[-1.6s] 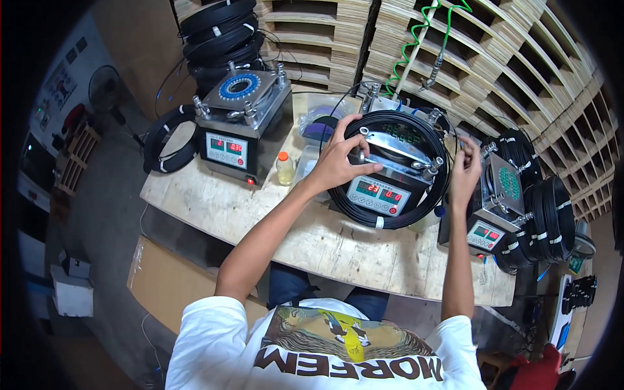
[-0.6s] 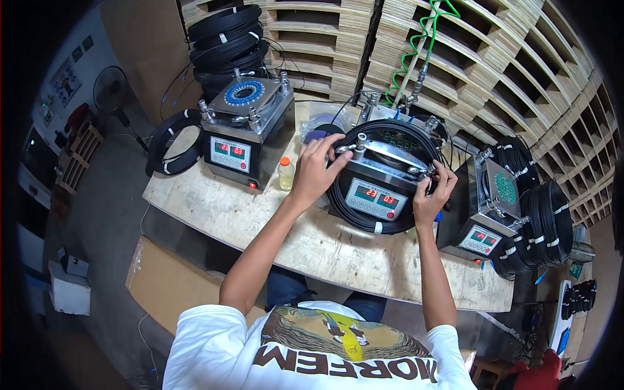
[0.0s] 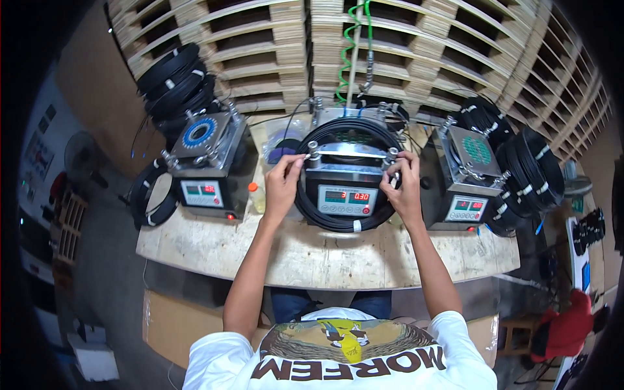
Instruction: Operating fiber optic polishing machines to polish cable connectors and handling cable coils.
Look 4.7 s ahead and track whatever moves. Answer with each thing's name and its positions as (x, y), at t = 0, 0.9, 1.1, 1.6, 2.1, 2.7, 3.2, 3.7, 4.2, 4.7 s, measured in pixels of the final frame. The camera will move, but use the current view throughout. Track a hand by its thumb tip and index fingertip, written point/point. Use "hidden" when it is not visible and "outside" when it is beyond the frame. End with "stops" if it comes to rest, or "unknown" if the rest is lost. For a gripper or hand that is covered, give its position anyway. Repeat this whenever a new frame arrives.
left hand: (300, 161)/(303, 159) (300, 161)/(304, 160) (299, 162)/(304, 162) (301, 159)/(305, 158) (292, 162)/(296, 157) (291, 169)/(293, 157) (289, 164)/(288, 147) (302, 165)/(298, 161) (310, 93)/(311, 101) (295, 98)/(306, 105)
right hand: (384, 175)/(392, 169) (403, 167)/(407, 165) (400, 169)/(406, 169) (363, 214)/(364, 204) (374, 206)/(381, 197) (395, 192)/(419, 170) (398, 189)/(419, 170) (403, 170)/(408, 171) (394, 105)/(389, 104) (405, 104)/(399, 107)

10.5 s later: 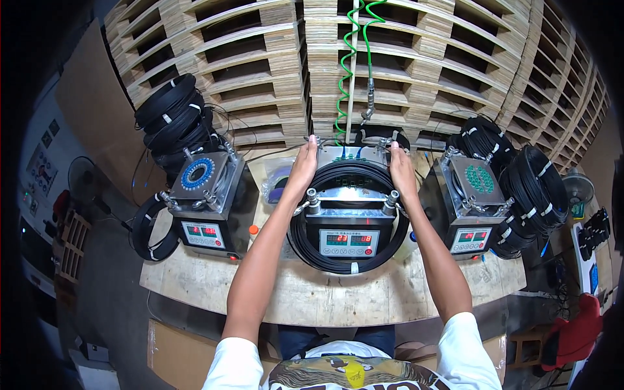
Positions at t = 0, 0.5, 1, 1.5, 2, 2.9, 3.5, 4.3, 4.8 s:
left hand: (313, 137)/(314, 146) (310, 136)/(310, 141) (309, 136)/(313, 145) (309, 136)/(312, 143) (306, 134)/(309, 141) (302, 135)/(301, 138) (308, 136)/(309, 140) stops
right hand: (396, 144)/(390, 155) (398, 142)/(389, 147) (396, 143)/(386, 151) (395, 143)/(388, 154) (401, 141)/(390, 145) (407, 141)/(395, 142) (402, 141)/(393, 141) (397, 143)/(389, 147) (394, 144)/(385, 150)

